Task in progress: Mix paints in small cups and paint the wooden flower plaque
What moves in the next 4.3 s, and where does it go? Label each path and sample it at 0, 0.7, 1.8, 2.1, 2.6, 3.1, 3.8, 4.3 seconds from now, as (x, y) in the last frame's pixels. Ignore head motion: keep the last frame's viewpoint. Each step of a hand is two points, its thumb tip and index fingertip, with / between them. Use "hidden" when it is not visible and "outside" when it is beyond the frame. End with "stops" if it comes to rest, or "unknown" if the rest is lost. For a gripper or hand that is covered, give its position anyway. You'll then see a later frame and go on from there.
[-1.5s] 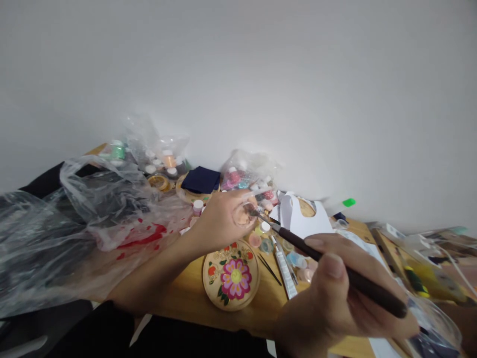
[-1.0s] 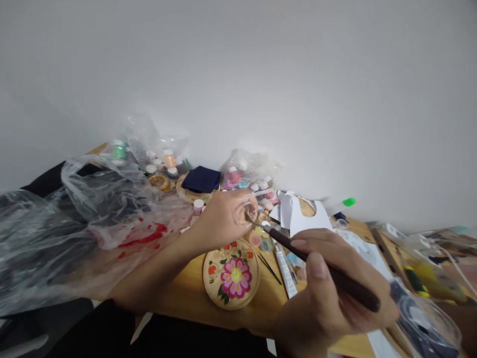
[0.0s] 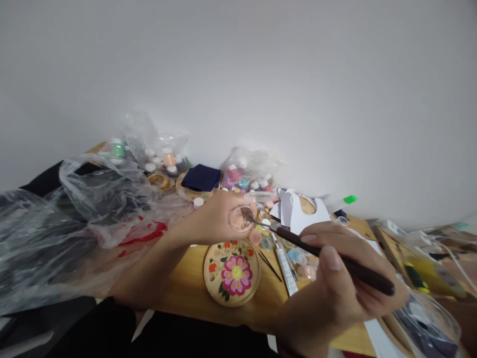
palette knife with dark wooden handle: (320, 253) (324, 263) (311, 250) (308, 247) (319, 255) (319, 253) (292, 229) (252, 247)
small clear cup of peach paint: (241, 218) (241, 216) (244, 216) (244, 216) (245, 215) (244, 213) (239, 211) (219, 238)
left hand: (251, 224)/(251, 226) (248, 221)/(249, 223) (252, 219)/(252, 221) (253, 218)/(251, 222) (253, 218)/(251, 222) (253, 217)/(251, 220) (243, 220)/(243, 218) (225, 239)/(222, 242)
right hand: (320, 243)/(309, 247) (321, 252)/(308, 260) (309, 242)/(304, 244) (305, 239)/(299, 242) (306, 241)/(298, 244) (307, 244)/(301, 244) (281, 222)/(275, 230) (249, 245)/(246, 245)

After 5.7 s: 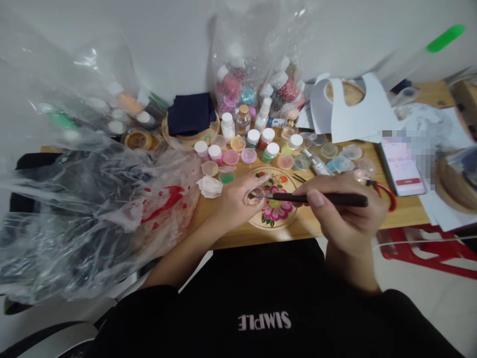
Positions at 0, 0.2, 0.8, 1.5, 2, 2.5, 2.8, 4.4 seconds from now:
palette knife with dark wooden handle: (310, 198) (314, 201) (307, 199) (316, 200) (310, 198) (303, 201) (305, 204) (275, 168)
left hand: (263, 195)/(270, 186) (262, 196)/(269, 186) (259, 191)/(266, 187) (258, 190)/(258, 191) (257, 190)/(259, 192) (257, 189)/(258, 190) (259, 191)/(264, 189) unknown
right hand: (306, 195)/(298, 198) (307, 194)/(300, 199) (302, 193)/(298, 198) (310, 194)/(304, 200) (304, 198)/(298, 199) (298, 203)/(290, 203) (300, 205)/(293, 207) (262, 175)/(276, 186)

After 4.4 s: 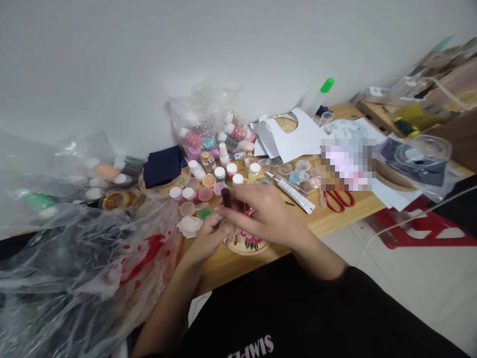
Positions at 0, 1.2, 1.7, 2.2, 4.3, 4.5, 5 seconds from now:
palette knife with dark wooden handle: (227, 202) (223, 196) (213, 194) (210, 194) (224, 187) (223, 188) (219, 185)
small clear cup of peach paint: hidden (223, 226) (218, 223) (213, 221) (214, 222) (213, 222) (211, 219)
clear plastic pipette: hidden hidden hidden (337, 177) hidden (270, 211) (283, 202)
right hand: (216, 211)/(233, 215) (328, 197)/(337, 204) (322, 197)/(328, 205) (350, 187)/(354, 186) unknown

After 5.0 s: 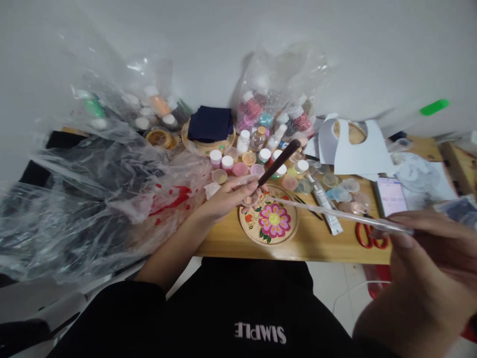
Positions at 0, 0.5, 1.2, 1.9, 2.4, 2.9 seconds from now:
palette knife with dark wooden handle: (274, 167) (267, 172) (264, 174) (305, 172) (444, 183) outside
small clear cup of peach paint: (250, 196) (254, 198) (255, 200) (295, 204) (323, 200) (335, 206)
clear plastic pipette: (339, 214) (355, 216) (368, 217) hidden hidden hidden
left hand: (264, 185)/(265, 191) (264, 187)/(262, 193) (265, 187)/(262, 193) (307, 196)/(294, 201) (354, 184)/(336, 187) (344, 209)/(339, 187)
right hand: (386, 223)/(407, 219) (412, 246)/(406, 251) (363, 226)/(364, 231) outside/(456, 189) (463, 165)/(417, 184) outside

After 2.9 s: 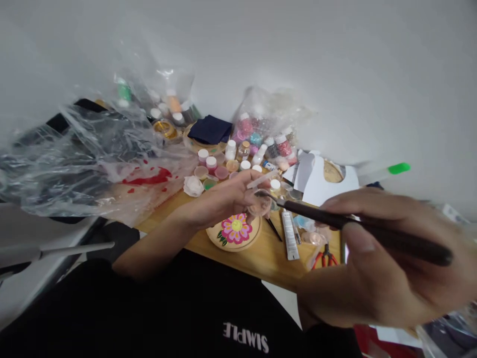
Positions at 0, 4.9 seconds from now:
palette knife with dark wooden handle: (350, 227) (347, 273)
short clear plastic pipette: (262, 179) (272, 169)
left hand: (262, 205)/(269, 191) (259, 182)/(267, 182)
right hand: (343, 222)/(328, 213) (318, 257)/(300, 252)

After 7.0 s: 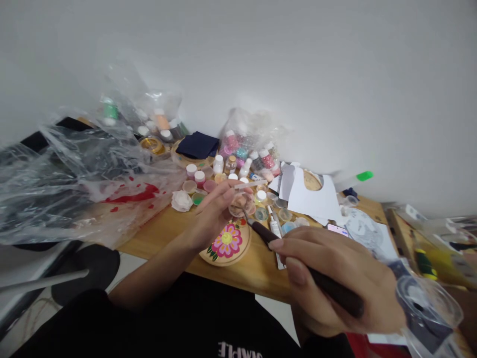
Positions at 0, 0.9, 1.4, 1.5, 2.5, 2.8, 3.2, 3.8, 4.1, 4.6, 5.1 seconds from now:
palette knife with dark wooden handle: (298, 259) (282, 255) (285, 239) (283, 250) (279, 245) (278, 244) (281, 246) (289, 242) (289, 253) (291, 256) (294, 257)
short clear plastic pipette: (253, 184) (248, 180) (247, 180) (247, 180) (249, 179) (249, 176) (249, 174) (252, 177) stops
left hand: (241, 190)/(247, 190) (233, 188)/(241, 186) (237, 183)/(243, 186) (237, 183)/(241, 185) (241, 184)/(243, 187) (238, 181)/(241, 188) (240, 180)/(243, 189) (244, 183)/(249, 195) stops
right hand: (286, 251)/(273, 257) (268, 247)/(260, 250) (272, 239)/(268, 236) (272, 241)/(266, 241) (271, 241)/(263, 242) (270, 240)/(261, 241) (272, 243)/(262, 243) (280, 243)/(270, 237) (279, 246)/(272, 246) (282, 246)/(273, 247) (278, 254)/(267, 250)

